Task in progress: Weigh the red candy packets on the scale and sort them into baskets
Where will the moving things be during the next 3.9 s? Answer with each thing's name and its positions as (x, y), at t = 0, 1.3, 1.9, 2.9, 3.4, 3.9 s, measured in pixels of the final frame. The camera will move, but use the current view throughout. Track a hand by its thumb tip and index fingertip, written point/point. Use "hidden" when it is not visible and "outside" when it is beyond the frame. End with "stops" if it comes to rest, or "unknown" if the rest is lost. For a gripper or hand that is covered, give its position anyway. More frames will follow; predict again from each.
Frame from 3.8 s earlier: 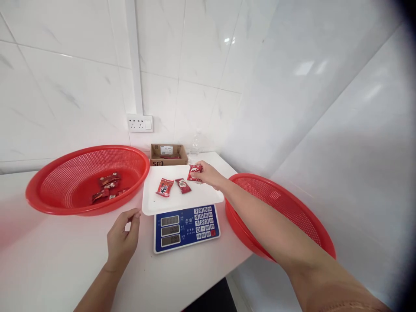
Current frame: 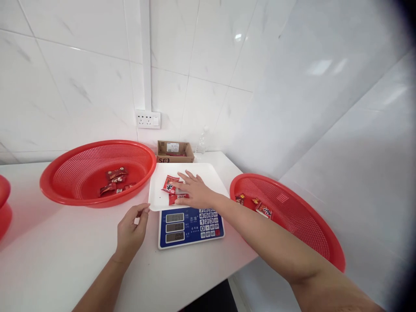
red candy packet with white lettering: (179, 198) (189, 194) stops
small red and yellow candy: hidden hidden (231, 175) (206, 197) stops
left hand: (147, 210)/(148, 206) (147, 211)/(147, 205) (149, 211)/(148, 206) (142, 210)/(143, 206) (192, 205)/(194, 193) (169, 199)/(168, 193)

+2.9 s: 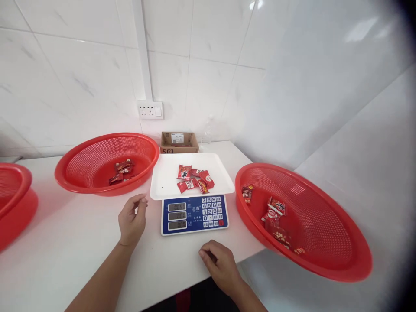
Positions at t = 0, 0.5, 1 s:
left hand: (144, 199)/(145, 195) (192, 195)/(194, 183) (168, 188)/(168, 183)

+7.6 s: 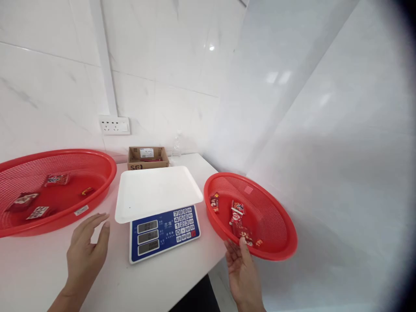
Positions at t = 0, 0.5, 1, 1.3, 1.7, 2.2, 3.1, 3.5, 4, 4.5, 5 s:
red plastic basket: (250, 215) (260, 177) (194, 152) (189, 145) (240, 156) (257, 214) (243, 218) stops
bunch of red candy packets: (238, 224) (249, 191) (174, 178) (163, 187) (162, 189) (162, 189) (159, 188) (155, 190) stops
right hand: (241, 238)/(236, 237) (249, 214)/(248, 218) (198, 201)/(201, 208) (196, 197)/(198, 197) (227, 207)/(230, 204) (236, 236)/(232, 234) (169, 195)/(169, 182) (174, 186)/(167, 181) (216, 192)/(210, 184) (159, 175)/(159, 165) (213, 180)/(207, 173)

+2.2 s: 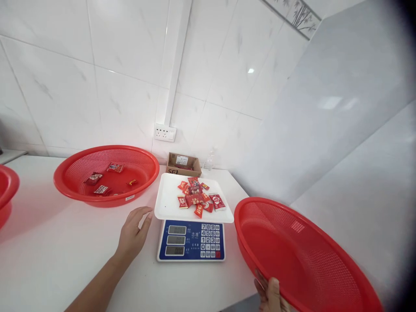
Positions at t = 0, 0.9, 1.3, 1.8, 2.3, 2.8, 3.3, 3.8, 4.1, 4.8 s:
red plastic basket: (304, 258) (296, 259) stops
bunch of red candy packets: (198, 196) (194, 195) (192, 195) (192, 196) (192, 196) (192, 196) (192, 196) (192, 196) (191, 198) (189, 193)
right hand: (272, 275)/(263, 270) (199, 204)/(200, 191) (207, 196)/(201, 189) (251, 215)/(243, 204) (193, 182)/(193, 173) (248, 201)/(242, 192) (205, 188)/(200, 186) (241, 211)/(233, 201) (199, 215)/(192, 195) (183, 202)/(179, 192)

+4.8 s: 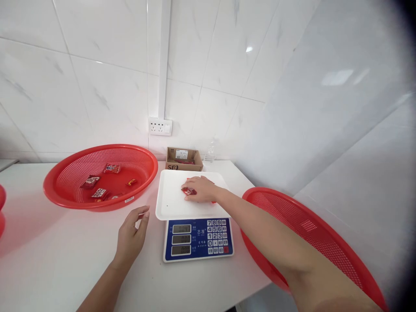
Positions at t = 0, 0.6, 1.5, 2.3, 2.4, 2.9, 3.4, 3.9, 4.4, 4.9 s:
bunch of red candy packets: (190, 190) (200, 188) (203, 191) (203, 192) (203, 192) (203, 192) (203, 192) (203, 192) (206, 192) (206, 189)
left hand: (148, 214)/(148, 209) (149, 215)/(149, 209) (151, 215)/(151, 210) (150, 215)/(151, 210) (150, 215)/(151, 210) (148, 214)/(150, 209) (146, 214)/(147, 208) (169, 216)/(169, 209) (211, 209)/(210, 190) (217, 200)/(214, 188)
right hand: (184, 200)/(180, 189) (197, 195)/(196, 181) (207, 180)/(205, 183) (210, 181)/(211, 187) (211, 182)/(210, 185) (235, 235)/(226, 217) (214, 281)/(217, 294) (216, 281)/(219, 294) stops

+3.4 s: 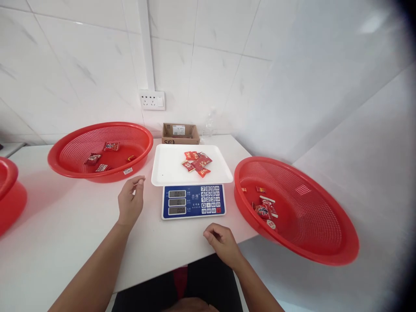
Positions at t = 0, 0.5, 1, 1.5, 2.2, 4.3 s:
red plastic basket: (101, 151) (101, 151) (101, 151) (101, 151) (101, 151) (102, 161)
left hand: (141, 182)/(143, 177) (161, 181)/(161, 176) (203, 176)/(202, 159) (210, 170)/(209, 159) (187, 164)/(186, 152) (136, 173)/(142, 161)

